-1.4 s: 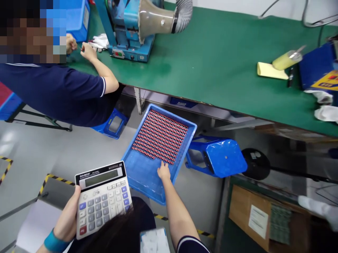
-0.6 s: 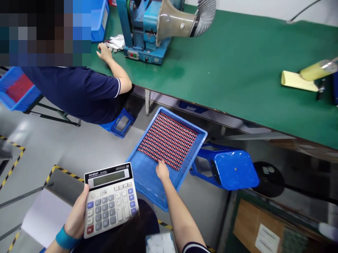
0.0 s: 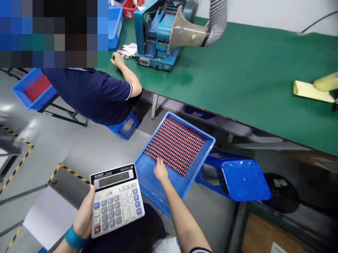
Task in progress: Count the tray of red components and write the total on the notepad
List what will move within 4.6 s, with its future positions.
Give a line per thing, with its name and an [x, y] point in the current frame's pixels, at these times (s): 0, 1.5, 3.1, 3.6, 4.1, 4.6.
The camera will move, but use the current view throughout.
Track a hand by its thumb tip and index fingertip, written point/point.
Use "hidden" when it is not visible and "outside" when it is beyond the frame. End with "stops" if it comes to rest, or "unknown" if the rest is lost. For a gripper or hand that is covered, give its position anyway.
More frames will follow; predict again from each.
white desktop calculator: [116, 200] hidden outside hidden hidden hidden

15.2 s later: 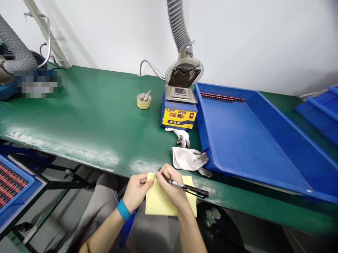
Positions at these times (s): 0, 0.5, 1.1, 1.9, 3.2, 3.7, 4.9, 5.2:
yellow notepad: [170, 196] [171, 196] [171, 195] [171, 196] [171, 197] [169, 199] [143, 130] [142, 128]
black pen: [184, 186] [184, 186] [186, 185] [185, 185] [203, 179] [179, 176] [146, 133] [146, 132]
left hand: [157, 179]/[160, 179] [157, 179]/[160, 179] [157, 179]/[160, 179] [156, 179]/[159, 179] [155, 180]/[157, 177] [155, 181]/[157, 179] [133, 145]/[135, 133] [128, 139]/[134, 135]
right hand: [159, 171]/[171, 180] [159, 172]/[171, 180] [160, 171]/[172, 180] [160, 171]/[171, 179] [193, 180]/[189, 170] [171, 177]/[168, 178] [146, 147]/[142, 138] [147, 147]/[142, 141]

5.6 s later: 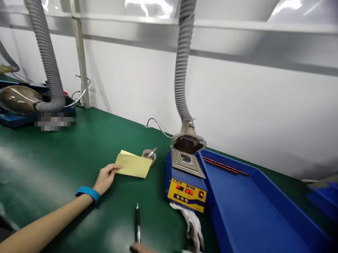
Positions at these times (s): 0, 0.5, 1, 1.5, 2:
yellow notepad: [134, 164] [145, 140] [147, 141] [146, 141] [146, 144]
black pen: [153, 189] [158, 169] [158, 141] [144, 141] [143, 144]
small yellow cup with metal scraps: [149, 156] [149, 156] [153, 143] [154, 146] [154, 146]
left hand: [116, 169]/[119, 169] [136, 143]/[138, 143] [136, 143]/[141, 144] [135, 141]/[136, 142] [137, 145]/[135, 150]

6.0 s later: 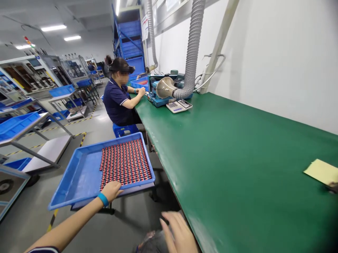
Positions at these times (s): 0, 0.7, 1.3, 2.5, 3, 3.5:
blue tray filled with red components: [105, 171] [124, 207] [127, 208] hidden hidden hidden
left hand: [122, 190]/[119, 189] [163, 235]/[161, 229] [111, 215]/[112, 204] unknown

